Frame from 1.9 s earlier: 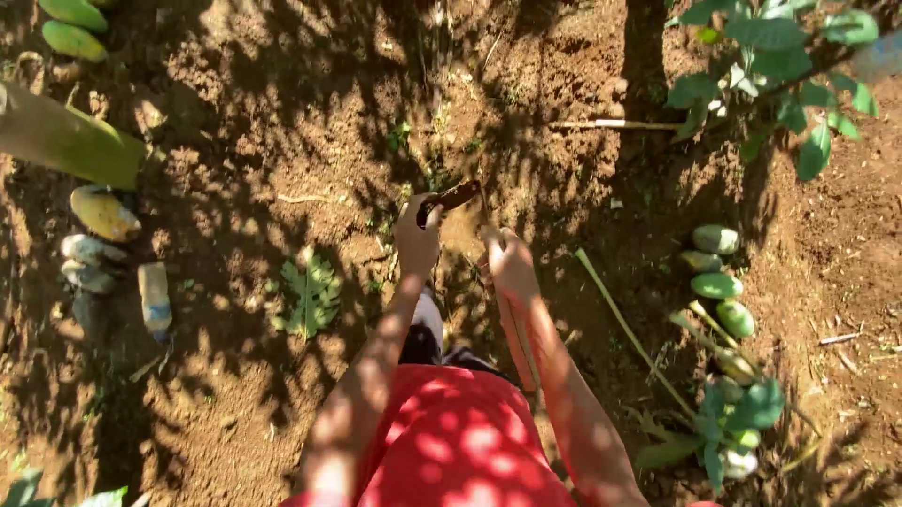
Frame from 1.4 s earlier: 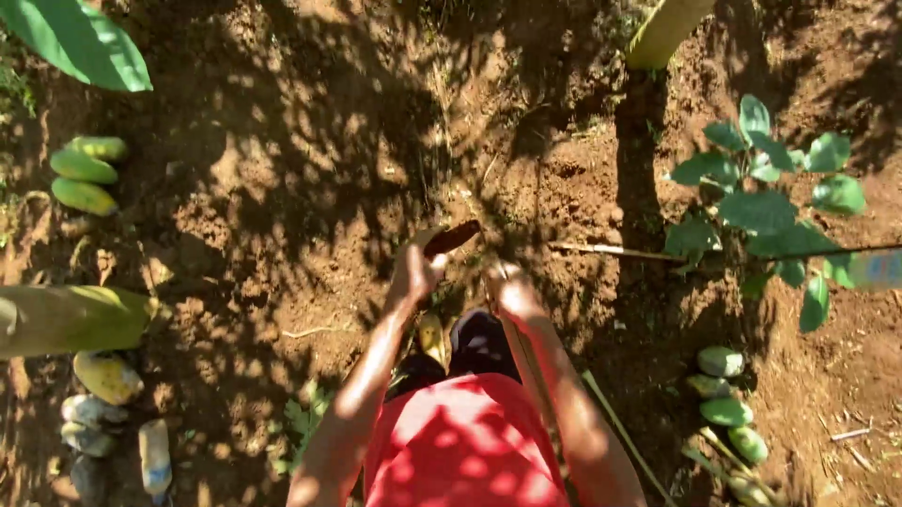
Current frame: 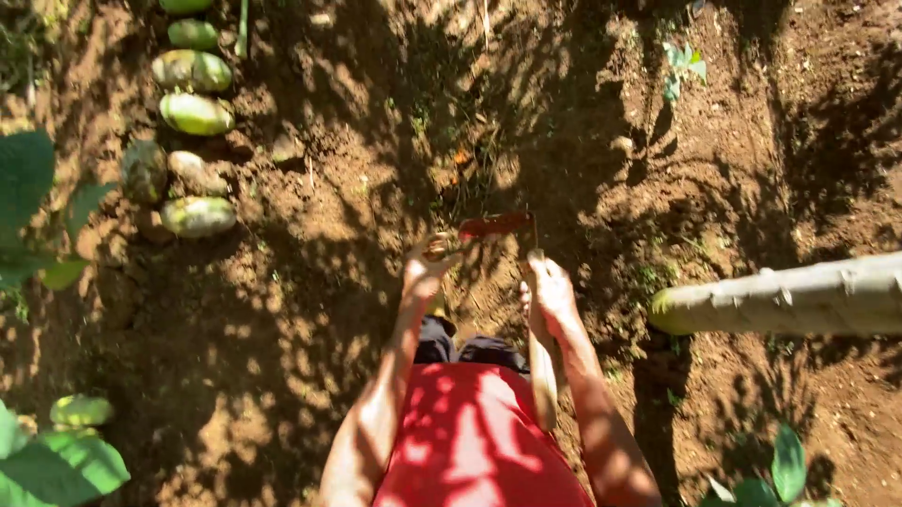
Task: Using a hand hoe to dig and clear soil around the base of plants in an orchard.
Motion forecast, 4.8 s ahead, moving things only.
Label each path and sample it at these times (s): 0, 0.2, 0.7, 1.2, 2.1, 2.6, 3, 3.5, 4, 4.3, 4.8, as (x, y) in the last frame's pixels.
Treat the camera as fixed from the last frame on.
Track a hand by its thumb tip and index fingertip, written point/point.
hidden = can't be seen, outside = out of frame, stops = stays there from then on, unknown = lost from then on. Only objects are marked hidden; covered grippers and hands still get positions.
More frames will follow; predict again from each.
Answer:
hand hoe with wooden handle: (537, 289) (532, 224) (556, 71) outside outside outside outside outside outside outside outside
left hand: (467, 254)/(444, 234) (466, 181)/(462, 175) (482, 46)/(480, 37) outside outside outside outside outside outside outside outside
right hand: (532, 253)/(526, 265) (527, 192)/(518, 209) (552, 38)/(541, 60) outside outside outside outside outside outside outside outside

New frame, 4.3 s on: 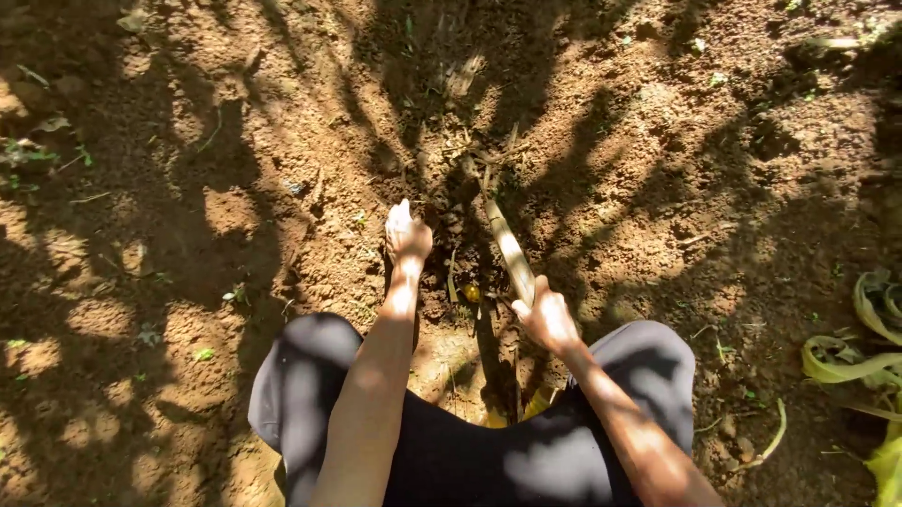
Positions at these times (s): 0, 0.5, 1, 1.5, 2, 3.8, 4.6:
hand hoe with wooden handle: (505, 239) (508, 170) (501, 258) (502, 252) (495, 277) (551, 256) (516, 313)
left hand: (414, 217)/(410, 199) (453, 255)/(448, 247) (449, 207)/(442, 194) (433, 243)/(427, 234) (421, 238)/(415, 229) (440, 236)/(424, 231) (437, 234)/(426, 229)
right hand: (511, 303)/(532, 293) (484, 213)/(489, 210) (487, 311)/(492, 301) (497, 267)/(495, 276) (502, 317)/(519, 310) (526, 286)/(538, 284) (530, 343)/(514, 352)

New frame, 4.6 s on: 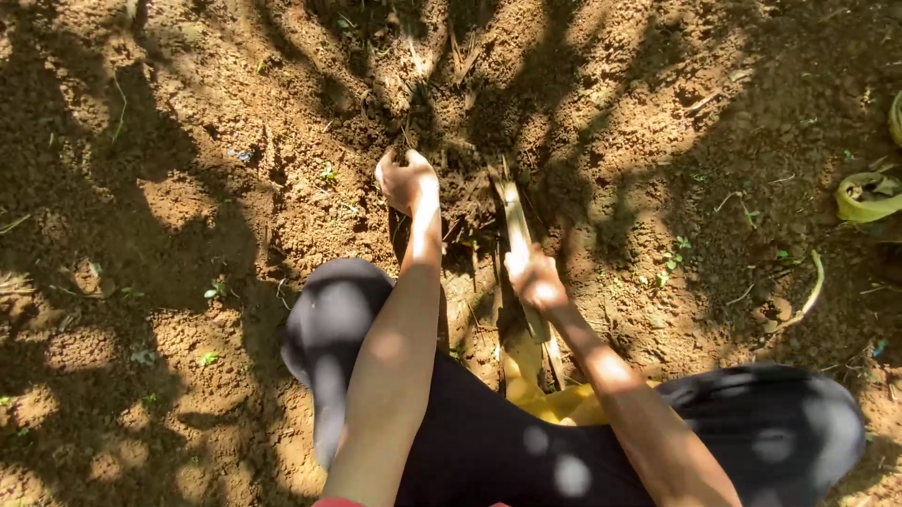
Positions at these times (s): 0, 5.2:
hand hoe with wooden handle: (516, 225) (478, 107)
left hand: (409, 158)/(395, 156) (334, 157)/(325, 157)
right hand: (537, 253)/(523, 266) (505, 166)/(504, 141)

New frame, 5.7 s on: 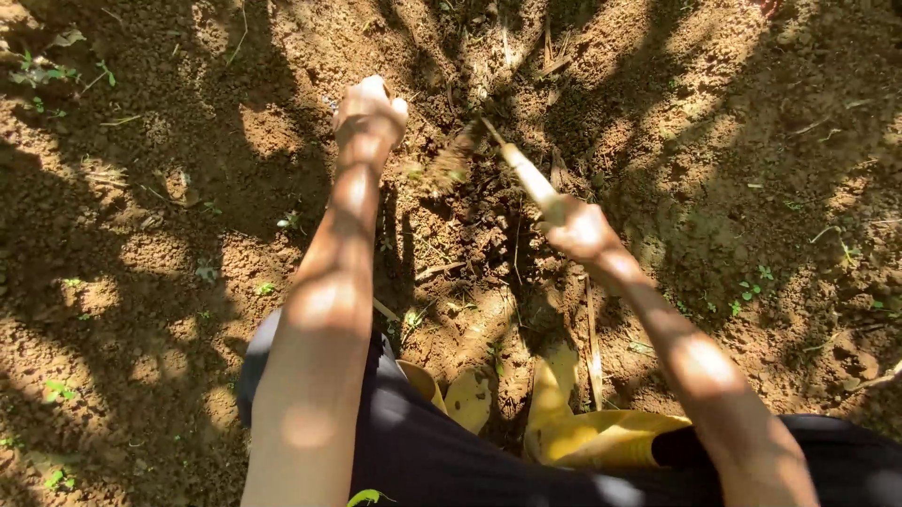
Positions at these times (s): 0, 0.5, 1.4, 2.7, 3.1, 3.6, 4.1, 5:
hand hoe with wooden handle: (528, 176) (561, 219) (582, 244) (653, 198) (591, 93) (567, 125) (592, 211) (529, 258)
left hand: (378, 91)/(376, 98) (474, 129)/(462, 118) (563, 149)/(552, 141) (600, 167)/(580, 165) (519, 162)/(513, 159) (501, 162)/(493, 158) (477, 227)/(456, 219) (490, 337)/(470, 322)
right hand: (567, 212)/(553, 208) (541, 252)/(554, 252) (599, 280)/(587, 272) (634, 221)/(633, 234) (567, 115)/(585, 122) (549, 149)/(550, 164) (584, 246)/(589, 244) (523, 278)/(516, 281)

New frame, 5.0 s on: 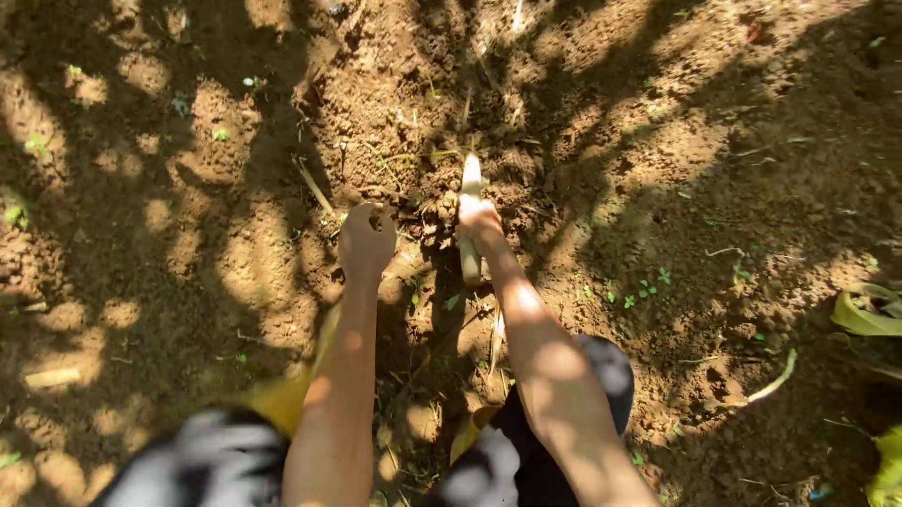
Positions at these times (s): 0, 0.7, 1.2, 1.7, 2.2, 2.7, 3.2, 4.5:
hand hoe with wooden handle: (471, 190) (467, 177) (471, 169) (451, 175) (411, 140) (464, 164) (470, 201) (510, 250)
left hand: (393, 222)/(386, 210) (389, 185)/(389, 174) (422, 237)/(411, 228) (376, 187)/(379, 176) (357, 184)/(360, 173) (379, 189)/(382, 172) (437, 173)/(436, 154) (492, 178)/(484, 179)
right hand: (458, 205)/(454, 209) (464, 186)/(463, 197) (458, 171)/(454, 189) (448, 191)/(441, 205) (408, 147)/(410, 156) (442, 184)/(460, 189) (468, 223)/(488, 220) (498, 266)/(505, 281)

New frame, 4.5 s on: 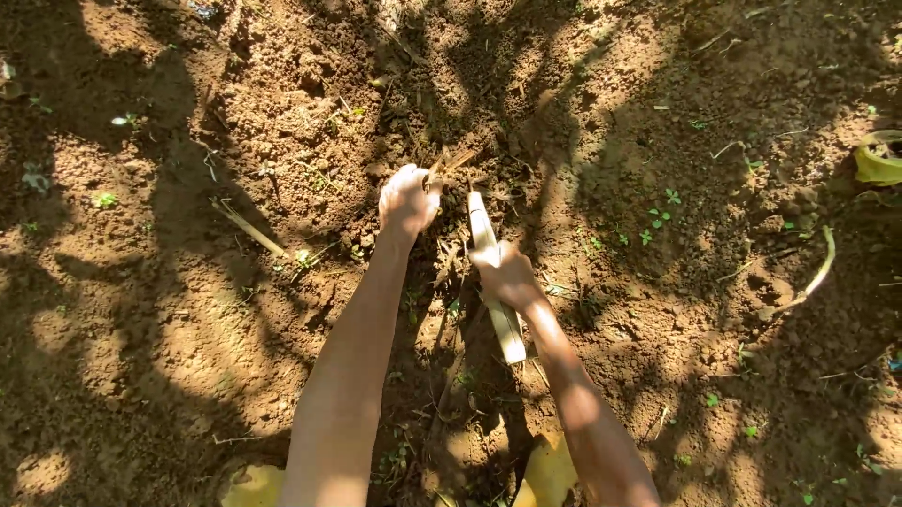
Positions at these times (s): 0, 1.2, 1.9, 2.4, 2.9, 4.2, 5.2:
hand hoe with wooden handle: (483, 237) (503, 261) (495, 119) (485, 199) (472, 138) (436, 76) (445, 141)
left hand: (438, 166)/(428, 170) (436, 152)/(432, 150) (444, 231)/(434, 237) (402, 191)/(390, 171) (416, 213)/(392, 198) (419, 235)/(387, 212) (362, 207)/(362, 208)
right hand: (477, 258)/(490, 271) (503, 276)/(511, 273) (488, 122)/(490, 126) (496, 223)/(499, 217) (475, 170)/(490, 169) (423, 117)/(432, 112) (456, 199)/(479, 167)

